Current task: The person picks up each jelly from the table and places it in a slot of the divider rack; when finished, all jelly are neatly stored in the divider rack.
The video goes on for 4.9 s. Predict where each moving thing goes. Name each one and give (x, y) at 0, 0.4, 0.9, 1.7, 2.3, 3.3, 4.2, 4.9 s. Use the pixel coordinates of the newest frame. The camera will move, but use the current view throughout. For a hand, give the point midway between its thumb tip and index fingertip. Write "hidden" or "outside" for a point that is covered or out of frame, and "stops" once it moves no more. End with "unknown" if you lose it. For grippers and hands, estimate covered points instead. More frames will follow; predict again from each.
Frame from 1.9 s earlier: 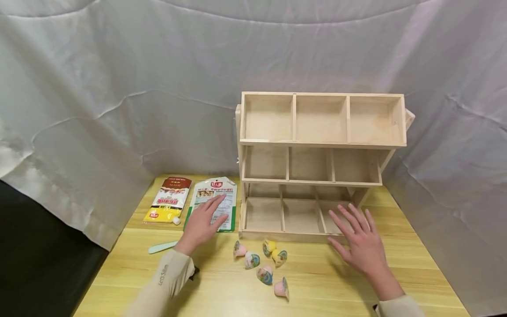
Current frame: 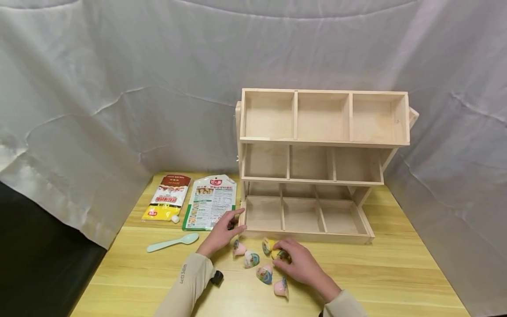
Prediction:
yellow jelly cup: (280, 255) (279, 255) (282, 248) (280, 233) (276, 214) (268, 206) (263, 206) (257, 209)
right hand: (274, 257) (275, 255) (277, 249) (275, 235) (272, 215) (268, 206) (259, 205) (254, 209)

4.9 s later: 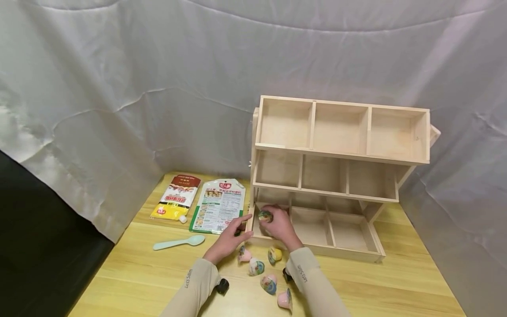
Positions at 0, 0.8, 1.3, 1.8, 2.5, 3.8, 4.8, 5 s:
right hand: (262, 216) (260, 216) (260, 216) (261, 213) (274, 236) (272, 257) (272, 255) (273, 253)

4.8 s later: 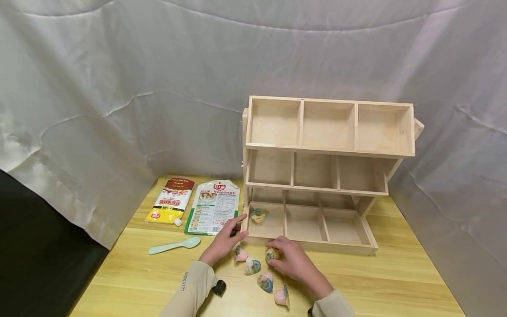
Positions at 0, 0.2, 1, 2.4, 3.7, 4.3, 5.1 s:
yellow jelly cup: (273, 255) (272, 252) (276, 235) (278, 224) (274, 223) (273, 225) (273, 227)
right hand: (268, 253) (268, 251) (273, 233) (277, 224) (271, 220) stops

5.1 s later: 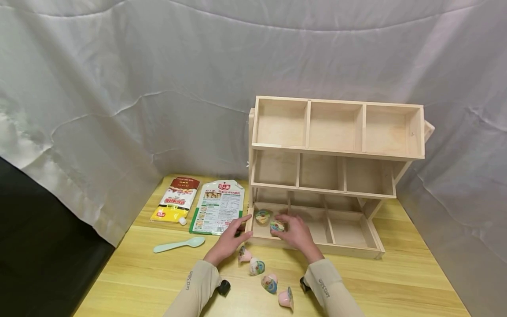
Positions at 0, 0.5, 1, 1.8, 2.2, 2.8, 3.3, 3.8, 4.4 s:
pink jelly cup: (286, 299) (286, 299) (286, 299) (286, 299) (286, 299) (286, 299) (286, 299) (286, 294) (292, 265)
right hand: (275, 224) (274, 225) (275, 225) (277, 224) (286, 234) (290, 277) (283, 297) (283, 290) (289, 262)

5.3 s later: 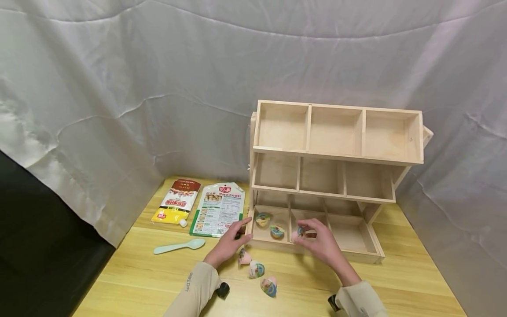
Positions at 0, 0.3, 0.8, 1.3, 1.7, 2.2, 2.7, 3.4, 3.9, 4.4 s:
pink jelly cup: (299, 233) (300, 226) stops
right hand: (297, 231) (298, 223) (299, 218) (299, 217) (299, 219) (298, 219) (298, 219) (297, 218) (289, 226) (277, 251)

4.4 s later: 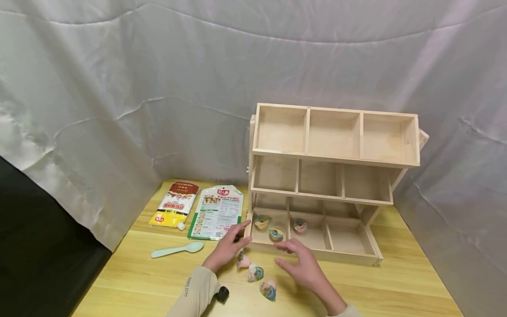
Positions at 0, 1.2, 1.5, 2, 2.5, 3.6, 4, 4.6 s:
pink jelly cup: (269, 290) (269, 288) (270, 286) (273, 278) (276, 273) (284, 261) (289, 255) (310, 236)
right hand: (276, 253) (267, 286) (269, 283) (272, 274) (273, 268) (282, 253) (288, 247) (304, 232)

